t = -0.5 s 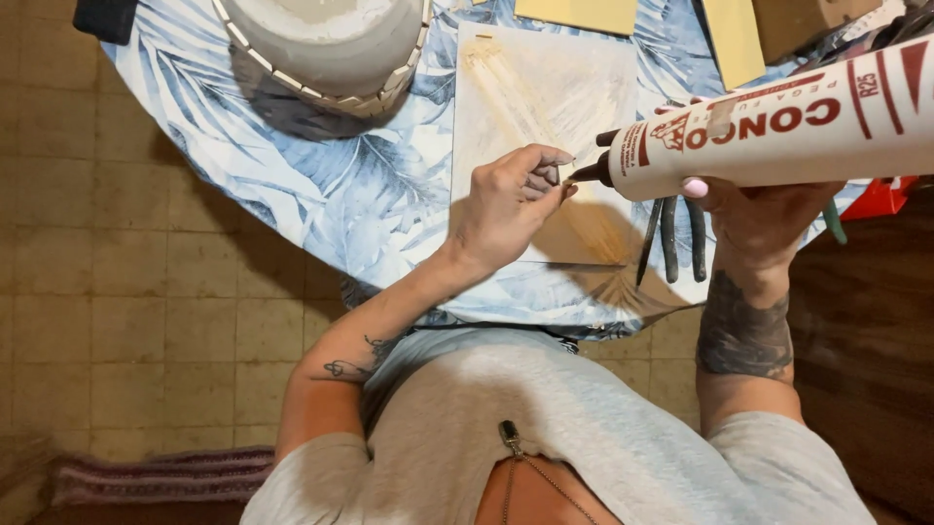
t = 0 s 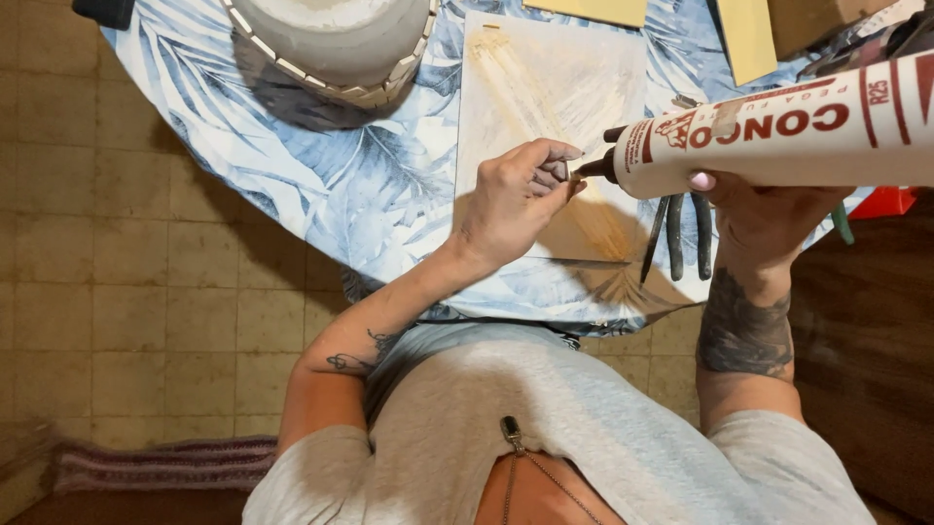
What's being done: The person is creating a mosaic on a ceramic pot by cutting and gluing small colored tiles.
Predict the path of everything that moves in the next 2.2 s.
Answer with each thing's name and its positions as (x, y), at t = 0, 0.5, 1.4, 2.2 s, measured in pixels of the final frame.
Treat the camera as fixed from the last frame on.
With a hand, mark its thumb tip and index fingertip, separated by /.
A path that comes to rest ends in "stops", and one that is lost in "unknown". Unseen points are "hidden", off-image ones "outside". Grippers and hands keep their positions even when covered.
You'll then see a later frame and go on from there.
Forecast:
white Conco glue bottle: (795, 134) (791, 141) (797, 151) (743, 19)
right hand: (701, 172)/(847, 131) (682, 181)/(798, 148) (714, 144)/(695, 195) (739, 24)/outside

